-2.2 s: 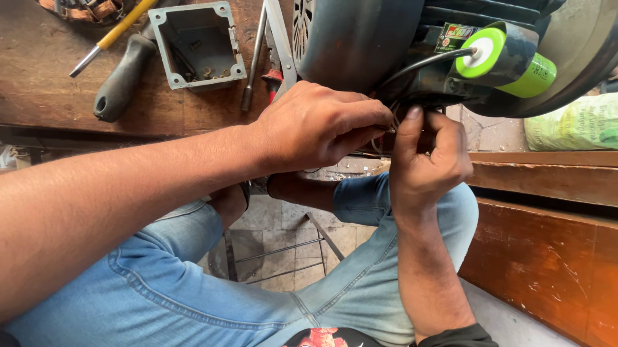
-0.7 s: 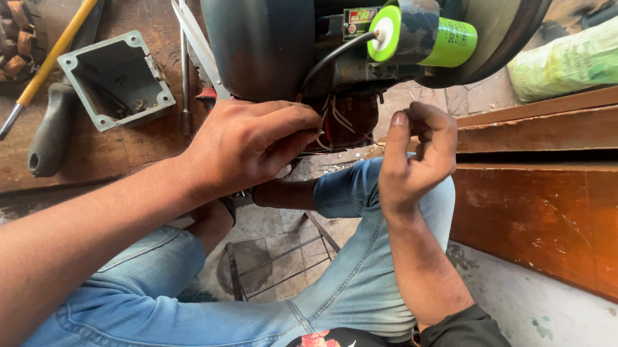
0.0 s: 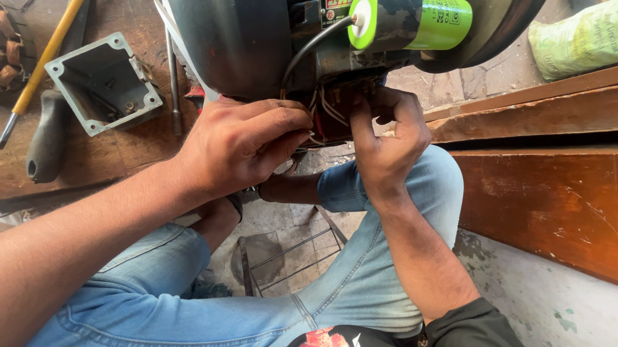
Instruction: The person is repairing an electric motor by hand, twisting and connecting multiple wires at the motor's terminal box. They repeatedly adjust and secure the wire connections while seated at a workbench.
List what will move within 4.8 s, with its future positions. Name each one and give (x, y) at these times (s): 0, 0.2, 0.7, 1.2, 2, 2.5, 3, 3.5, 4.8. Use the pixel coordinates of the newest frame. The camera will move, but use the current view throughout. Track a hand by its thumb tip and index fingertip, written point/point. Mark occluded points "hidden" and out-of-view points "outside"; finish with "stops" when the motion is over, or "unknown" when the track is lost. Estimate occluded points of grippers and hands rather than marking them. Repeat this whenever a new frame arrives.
grey square metal terminal box: (104, 84) (104, 84) (104, 84) (104, 84) (104, 84) (104, 84) (104, 84) (109, 72) (76, 123)
bunch of red and white motor wires: (322, 116) (319, 116) (316, 114) (310, 115) (320, 108) (284, 104) stops
left hand: (305, 137)/(307, 123) (305, 137)/(307, 123) (300, 139)/(304, 122) (296, 141)/(299, 124) (299, 139)/(303, 123) (26, 9)/outside (74, 114)/outside (118, 125)/outside (32, 110)/outside
right hand: (358, 99)/(373, 97) (358, 98)/(371, 99) (359, 106)/(377, 100) (329, 103)/(349, 98) (364, 91)/(375, 85) (369, 138)/(377, 131) (326, 145)/(333, 138) (313, 140)/(321, 135) (109, 77)/(130, 64)

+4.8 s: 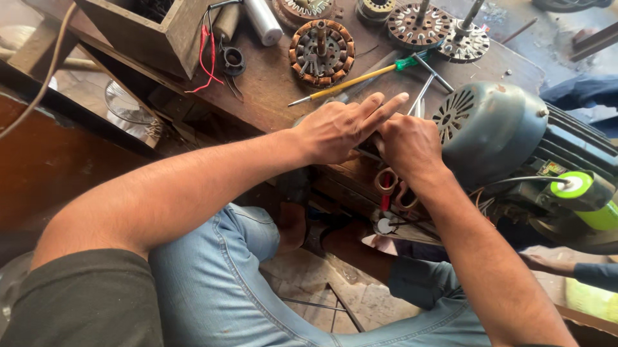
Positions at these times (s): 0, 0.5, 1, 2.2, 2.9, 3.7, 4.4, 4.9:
bunch of red and white motor wires: (481, 202) (481, 202) hidden (490, 247) (490, 246) (495, 241) (475, 238) (479, 233)
left hand: (365, 131)/(425, 78) (354, 142)/(402, 69) (350, 148)/(392, 78) (524, 261)/(533, 250) (528, 254)/(531, 247) (517, 249)/(539, 243) (494, 248)/(512, 247) (491, 246)/(506, 245)
right hand: (372, 134)/(386, 135) (367, 128)/(374, 127) (358, 128)/(360, 124) (521, 256)/(520, 250) (517, 258)/(523, 251) (528, 252)/(522, 247) (525, 254)/(531, 250) (521, 246)/(524, 242)

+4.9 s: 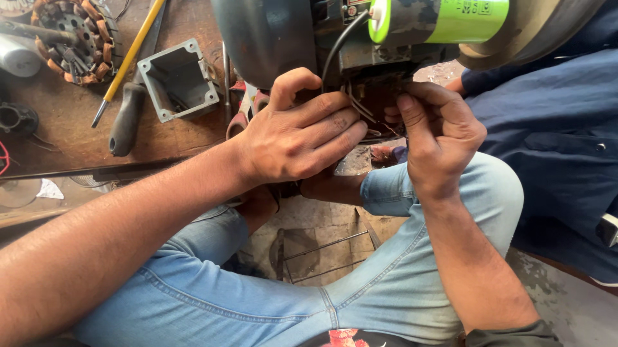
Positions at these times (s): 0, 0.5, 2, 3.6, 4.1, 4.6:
grey square metal terminal box: (179, 80) (179, 80) (179, 80) (189, 41) (195, 53) (195, 56)
bunch of red and white motor wires: (361, 109) (362, 107) (346, 108) stops
left hand: (342, 133)/(356, 121) (336, 141)/(347, 128) (148, 79)/(148, 72) (193, 74)/(191, 76) (191, 83)/(190, 76) (192, 76)/(191, 74)
right hand: (405, 97)/(408, 89) (415, 100)/(418, 92) (313, 165)/(314, 155) (322, 195)/(316, 182) (335, 204)/(326, 191) (282, 184)/(277, 172)

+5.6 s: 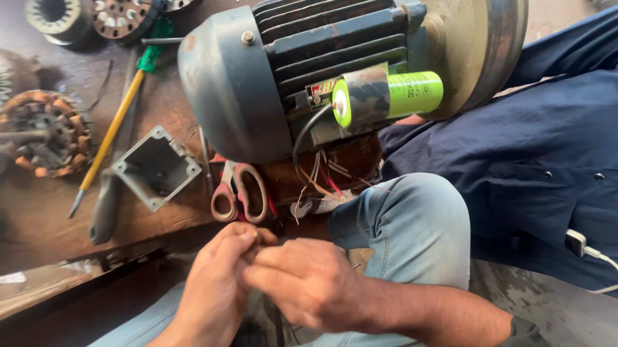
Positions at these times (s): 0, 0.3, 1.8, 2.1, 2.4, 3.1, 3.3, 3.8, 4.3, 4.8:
left hand: (243, 240)/(257, 243) (269, 243)/(276, 249) (220, 216)/(237, 218) (218, 216)/(235, 217) (214, 215)/(234, 214) (214, 213)/(231, 215) (212, 213)/(229, 215) (217, 213)/(233, 215) (220, 212)/(233, 212) (224, 212)/(235, 216)
right hand: (272, 284)/(252, 271) (293, 283)/(281, 270) (368, 155)/(378, 152) (369, 151)/(376, 153) (366, 151)/(376, 155) (370, 171)/(379, 149) (360, 167)/(373, 150) (356, 167)/(378, 144) (351, 162)/(376, 144) (353, 160)/(373, 144)

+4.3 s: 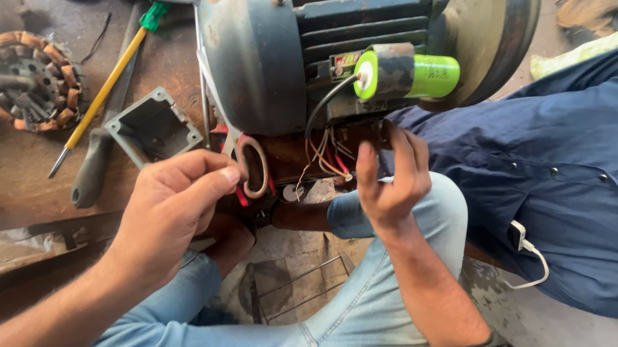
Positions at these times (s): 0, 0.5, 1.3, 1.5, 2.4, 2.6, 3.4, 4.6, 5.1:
bunch of red and white motor wires: (326, 157) (326, 157) (326, 157) (326, 157) (326, 157) (347, 152) (361, 163) (344, 154) (351, 154)
left hand: (230, 175)/(242, 178) (233, 175)/(244, 182) (232, 175)/(244, 183) (239, 160)/(273, 172) (326, 198)/(332, 161) (325, 183)/(350, 161) (352, 163)/(366, 147) (345, 156)/(359, 144) (343, 158)/(358, 139)
right hand: (360, 141)/(385, 125) (361, 139)/(383, 125) (376, 129)/(382, 126) (375, 150)/(384, 143) (405, 168)/(408, 166) (388, 145)/(388, 138) (396, 157)/(409, 152) (379, 155)/(380, 154) (380, 149)/(388, 147)

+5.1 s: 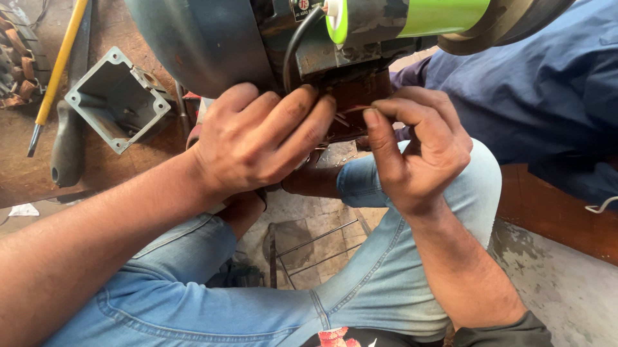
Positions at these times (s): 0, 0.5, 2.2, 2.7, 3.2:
bunch of red and white motor wires: (343, 115) (335, 110) (343, 124) (356, 127) (368, 130)
left hand: (319, 124)/(332, 98) (293, 90)/(316, 80) (304, 102)/(336, 79) unknown
right hand: (371, 108)/(383, 106) (376, 77)/(388, 79) (380, 95)/(380, 96) (376, 92)/(380, 86) (378, 96)/(376, 89)

